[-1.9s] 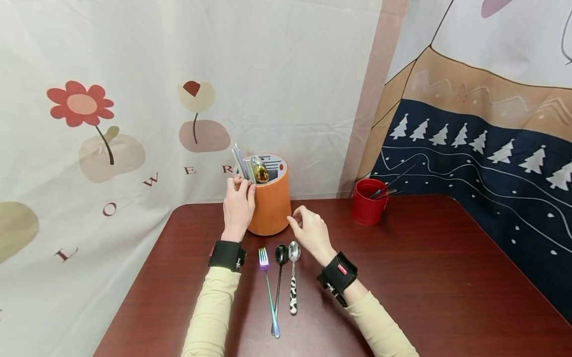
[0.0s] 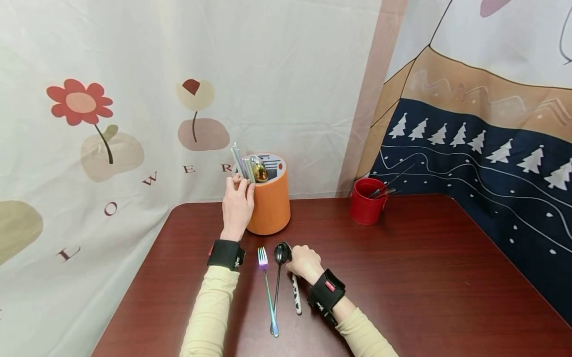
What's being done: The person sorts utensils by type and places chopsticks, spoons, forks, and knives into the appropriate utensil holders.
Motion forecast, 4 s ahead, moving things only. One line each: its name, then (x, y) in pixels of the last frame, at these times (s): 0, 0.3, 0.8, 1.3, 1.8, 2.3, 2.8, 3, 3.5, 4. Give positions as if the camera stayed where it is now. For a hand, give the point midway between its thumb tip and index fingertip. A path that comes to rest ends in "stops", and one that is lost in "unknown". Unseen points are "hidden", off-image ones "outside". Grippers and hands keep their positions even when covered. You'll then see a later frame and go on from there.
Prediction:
silver spoon with cow-print handle: (294, 279) (294, 273) (295, 251) (294, 216) (294, 179) (289, 163) (280, 167) (274, 170) stops
right hand: (294, 269) (295, 264) (296, 242) (297, 204) (300, 170) (293, 158) (282, 163) (277, 167) (273, 174) (274, 178)

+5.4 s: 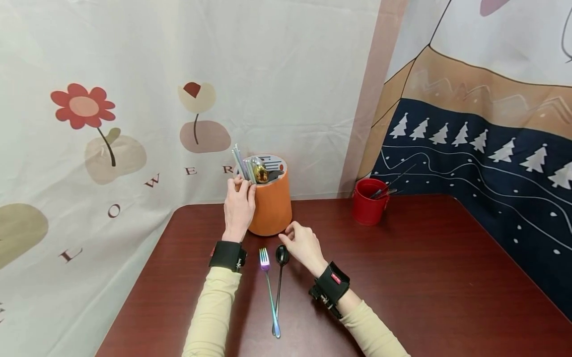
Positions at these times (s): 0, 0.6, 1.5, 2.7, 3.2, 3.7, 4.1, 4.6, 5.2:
long black spoon: (279, 288) (279, 288) (286, 283) (293, 220) (305, 188) (307, 169) (300, 166) (282, 170) (276, 173)
right hand: (284, 236) (281, 274) (285, 268) (300, 209) (316, 180) (317, 162) (309, 158) (286, 166) (277, 170)

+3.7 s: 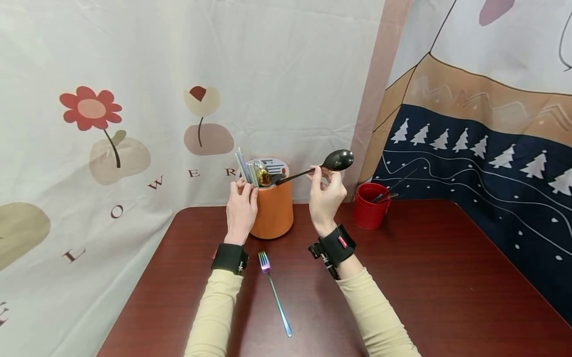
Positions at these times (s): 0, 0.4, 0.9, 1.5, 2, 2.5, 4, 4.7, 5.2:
long black spoon: (309, 172) (302, 168) (284, 173) (278, 176) stops
right hand: (320, 165) (312, 161) (289, 169) (279, 173) (275, 179) (276, 183) (278, 240) (272, 279) (274, 283)

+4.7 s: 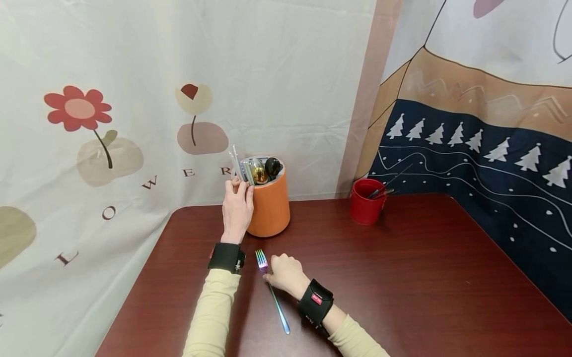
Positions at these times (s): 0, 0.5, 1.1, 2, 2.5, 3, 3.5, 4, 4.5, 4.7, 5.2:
iridescent rainbow fork: (273, 291) (274, 290) (275, 291) (281, 275) (284, 252) (294, 230) (300, 207) (296, 176) (284, 172) (280, 173) (277, 172)
right hand: (270, 277) (272, 281) (273, 285) (280, 267) (285, 245) (297, 227) (303, 205) (301, 175) (292, 169) (288, 168) (280, 170)

